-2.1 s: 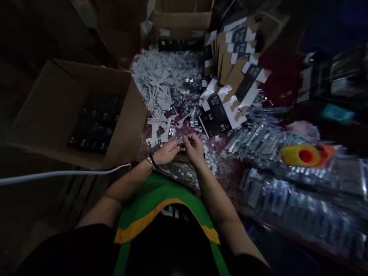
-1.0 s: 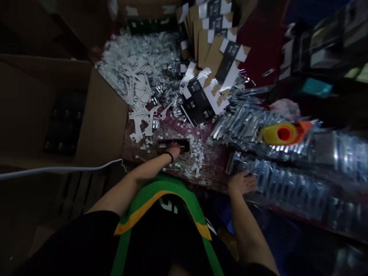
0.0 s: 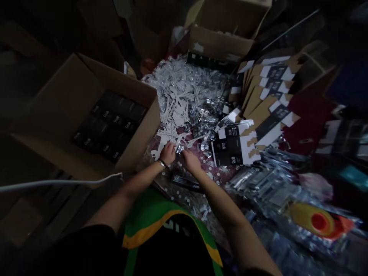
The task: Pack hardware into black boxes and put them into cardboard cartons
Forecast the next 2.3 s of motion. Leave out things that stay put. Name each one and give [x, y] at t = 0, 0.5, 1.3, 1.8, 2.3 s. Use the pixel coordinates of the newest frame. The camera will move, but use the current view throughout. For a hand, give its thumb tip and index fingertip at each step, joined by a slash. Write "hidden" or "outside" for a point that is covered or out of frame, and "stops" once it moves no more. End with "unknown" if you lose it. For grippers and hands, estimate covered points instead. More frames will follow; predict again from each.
left hand: [172, 152]/[176, 147] [170, 134]/[170, 131] [185, 183]/[186, 181] [177, 183]/[180, 174] [181, 192]/[187, 178]
right hand: [181, 159]/[180, 157] [195, 159]/[194, 158] [193, 194]/[190, 185] [209, 195]/[208, 185] [191, 195]/[193, 179]

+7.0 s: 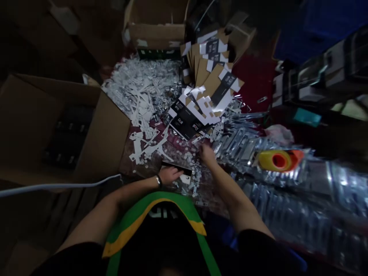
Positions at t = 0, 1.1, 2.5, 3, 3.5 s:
plastic-wrapped metal plate: hidden [216, 188] [172, 171] stops
small bag of hardware: hidden hidden [209, 169] [171, 172] hidden
left hand: [176, 178]/[181, 174] [161, 177]/[163, 168] [185, 157]/[190, 160] [167, 176]/[167, 175] [158, 169]/[162, 163]
right hand: [201, 148]/[201, 148] [208, 190]/[207, 191] [208, 168]/[208, 163] [174, 171]/[170, 166] [188, 177]/[189, 170]

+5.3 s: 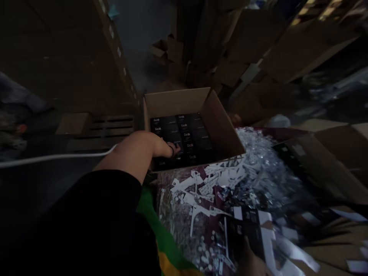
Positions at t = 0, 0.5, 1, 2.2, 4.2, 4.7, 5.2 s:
small black product box: hidden [241, 254] [176, 243] [190, 244] [186, 245] [187, 239] [185, 239]
plastic-wrapped metal plate: hidden hidden hidden hidden outside [184, 232] [189, 235]

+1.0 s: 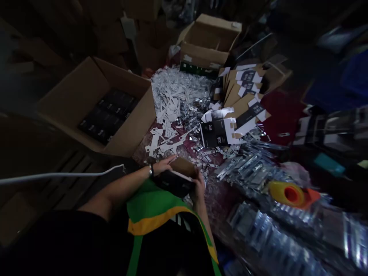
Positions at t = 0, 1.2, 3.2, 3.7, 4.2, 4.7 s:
small black product box: [177, 177] [185, 169] [185, 173] stops
plastic-wrapped metal plate: hidden hidden [240, 217] [179, 169] [183, 166] hidden
left hand: [172, 165]/[177, 156] [181, 146]/[181, 148] [170, 177]/[174, 167] [168, 168]/[173, 163] [188, 129]/[191, 123] unknown
right hand: [193, 176]/[194, 165] [208, 163]/[207, 159] [236, 211]/[240, 210] [188, 169]/[185, 168] [197, 149]/[196, 147] [223, 157]/[221, 157]

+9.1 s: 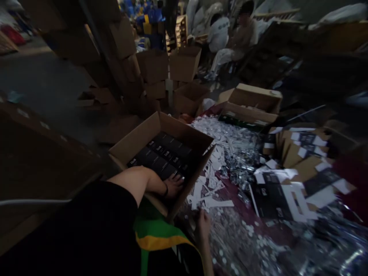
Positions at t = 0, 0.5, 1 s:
large cardboard carton: [162, 159] [167, 158] [171, 157]

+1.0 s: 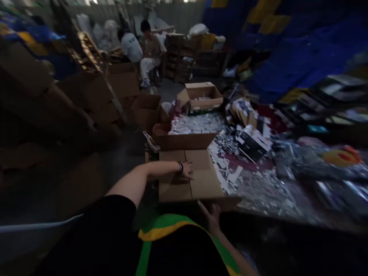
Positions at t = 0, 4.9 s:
large cardboard carton: [190, 173] [186, 185]
orange tape dispenser with yellow tape: [342, 156] [231, 171]
left hand: [193, 180]/[195, 171] [185, 184]/[184, 184]
right hand: [192, 198]/[196, 193] [233, 172]/[227, 161]

